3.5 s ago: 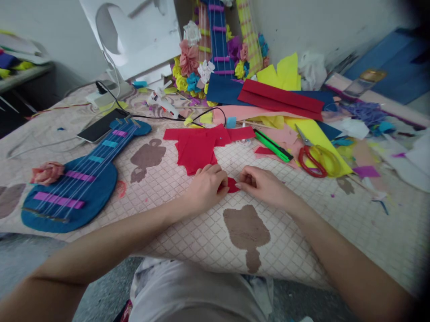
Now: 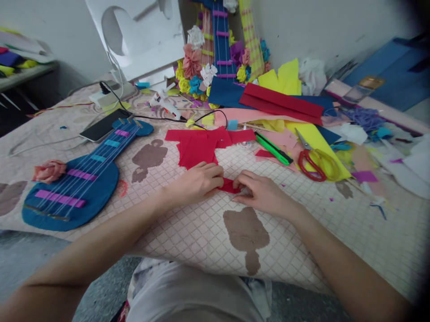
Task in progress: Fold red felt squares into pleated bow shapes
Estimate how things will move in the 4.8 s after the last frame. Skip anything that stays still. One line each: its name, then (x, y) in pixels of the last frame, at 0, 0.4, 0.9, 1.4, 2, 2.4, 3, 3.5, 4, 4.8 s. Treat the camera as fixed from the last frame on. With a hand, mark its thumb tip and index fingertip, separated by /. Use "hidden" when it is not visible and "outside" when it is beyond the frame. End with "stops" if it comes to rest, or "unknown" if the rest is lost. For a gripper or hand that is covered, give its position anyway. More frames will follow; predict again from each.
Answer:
small folded red felt piece: (228, 186) (227, 183) (225, 182) (225, 182) (223, 181) (224, 182) (224, 177) (226, 176) (224, 173) (229, 171)
left hand: (220, 188)/(220, 189) (217, 181)/(219, 183) (216, 177)/(217, 177) (216, 176)/(217, 174) (220, 181)/(220, 179) (216, 177)/(220, 176) (227, 179)/(225, 180) (226, 177)/(224, 180) (221, 176)/(219, 173) (220, 167)/(217, 171)
right hand: (234, 198)/(236, 191) (239, 189)/(238, 190) (238, 186)/(241, 187) (235, 185)/(236, 183) (233, 186)/(236, 186) (234, 184)/(235, 182) (233, 183)/(233, 175) (230, 183)/(234, 184) (237, 174)/(240, 178) (239, 171)/(242, 176)

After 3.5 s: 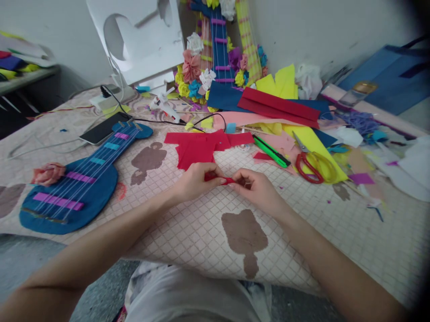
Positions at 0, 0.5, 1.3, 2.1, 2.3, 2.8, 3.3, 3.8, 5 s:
small folded red felt piece: (224, 179) (222, 175) (227, 173) (274, 148) (273, 150) (269, 156) (259, 158) stops
red felt square: (197, 152) (197, 152) (197, 152) (197, 152) (197, 152) (197, 152) (197, 152) (187, 152) (191, 146)
green utility knife: (270, 151) (270, 151) (270, 151) (266, 147) (285, 139) (268, 150) (268, 153) (270, 157) (270, 157)
left hand: (224, 180)/(222, 182) (220, 178)/(217, 175) (218, 170)/(215, 174) (264, 147)/(264, 152) (260, 149)/(261, 154) (261, 152)/(259, 154) (241, 174)/(238, 170) (206, 189)/(206, 190) (186, 154)/(185, 151)
right hand: (229, 186)/(232, 186) (235, 176)/(238, 181) (237, 174)/(240, 179) (274, 155)/(278, 149) (293, 147)/(299, 143) (276, 161)/(277, 156) (268, 159)/(267, 157) (208, 175)/(201, 169) (209, 170)/(206, 173)

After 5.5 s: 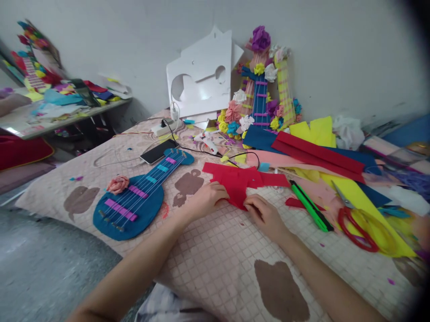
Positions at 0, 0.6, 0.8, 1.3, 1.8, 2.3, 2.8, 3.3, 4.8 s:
red felt square: (234, 190) (235, 188) (235, 189) (235, 195) (240, 193) (257, 206) (254, 206) (255, 208) (255, 209)
left hand: (227, 201)/(231, 204) (223, 198)/(227, 201) (222, 199)/(225, 202) (219, 202)/(222, 203) (226, 198)/(230, 200) (246, 211)/(244, 212) (239, 212)/(237, 214) (236, 213)/(244, 208) (248, 206)/(247, 206)
right hand: (249, 207)/(245, 207) (251, 206)/(248, 208) (249, 208)/(248, 210) (253, 212)/(245, 207) (258, 209)/(251, 206) (276, 224)/(271, 224) (274, 225)/(270, 222) (275, 229)/(270, 228) (268, 238)/(266, 228)

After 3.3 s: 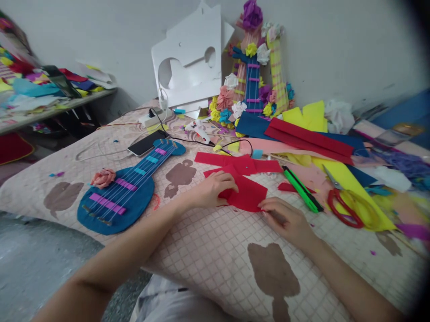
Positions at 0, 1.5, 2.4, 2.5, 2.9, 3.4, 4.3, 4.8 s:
left hand: (229, 200)/(237, 195) (241, 192)/(239, 192) (239, 200)/(242, 203) (238, 199)/(242, 202) (236, 197)/(237, 197) (237, 201)/(240, 203) (239, 202)/(244, 202) (238, 202)/(244, 202)
right hand: (267, 213)/(262, 212) (260, 222)/(259, 213) (264, 210)/(260, 213) (263, 210)/(261, 214) (267, 224)/(258, 210) (260, 208)/(261, 211) (255, 208)/(256, 211) (255, 207)/(256, 211)

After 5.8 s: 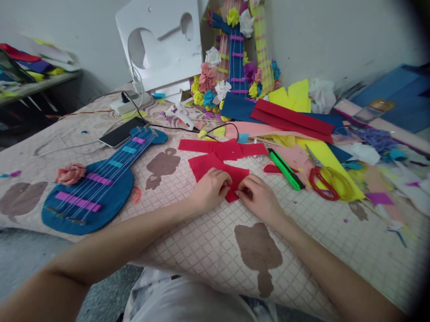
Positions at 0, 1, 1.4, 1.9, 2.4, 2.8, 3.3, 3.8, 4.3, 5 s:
left hand: (225, 187)/(230, 188) (222, 193)/(223, 196) (225, 190)/(227, 195) (224, 188)/(229, 189) stops
right hand: (240, 191)/(241, 193) (248, 201)/(245, 203) (244, 194)/(244, 198) (241, 192)/(241, 194) stops

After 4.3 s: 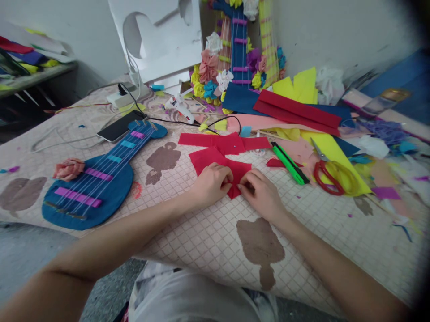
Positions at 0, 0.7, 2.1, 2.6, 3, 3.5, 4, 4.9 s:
left hand: (227, 184)/(231, 183) (227, 183)/(230, 183) (228, 204)/(230, 187) (223, 183)/(229, 184) (225, 183)/(228, 183) (222, 178)/(224, 176) (231, 190)/(233, 190) (226, 189)/(230, 184)
right hand: (241, 185)/(242, 188) (241, 185)/(242, 188) (233, 197)/(238, 188) (232, 193)/(239, 189) (232, 193)/(238, 189) (230, 193)/(239, 188) (231, 194)/(240, 189) (234, 194)/(239, 188)

